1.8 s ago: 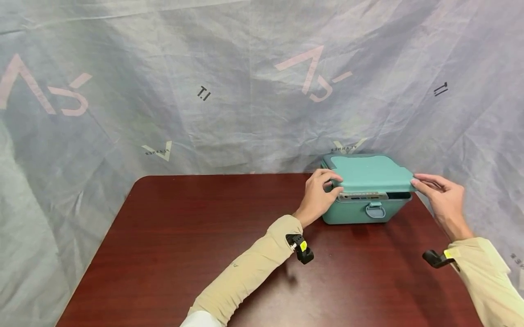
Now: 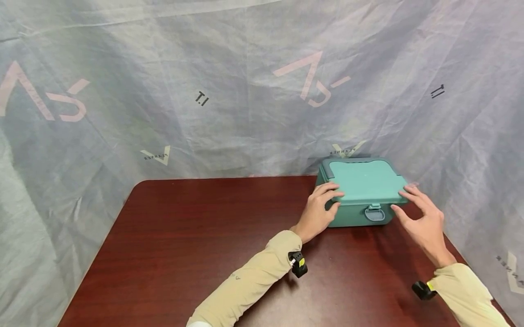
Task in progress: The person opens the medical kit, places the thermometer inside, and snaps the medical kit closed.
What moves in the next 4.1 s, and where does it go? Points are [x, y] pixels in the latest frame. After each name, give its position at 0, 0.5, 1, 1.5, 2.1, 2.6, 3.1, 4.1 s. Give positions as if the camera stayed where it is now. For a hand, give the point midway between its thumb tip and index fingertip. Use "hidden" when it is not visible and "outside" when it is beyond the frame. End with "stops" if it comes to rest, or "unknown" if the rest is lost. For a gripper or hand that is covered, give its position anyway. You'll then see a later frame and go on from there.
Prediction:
left hand: [344, 199] [344, 209] [360, 216] [369, 218] [374, 217] [378, 214] [379, 212] [373, 207]

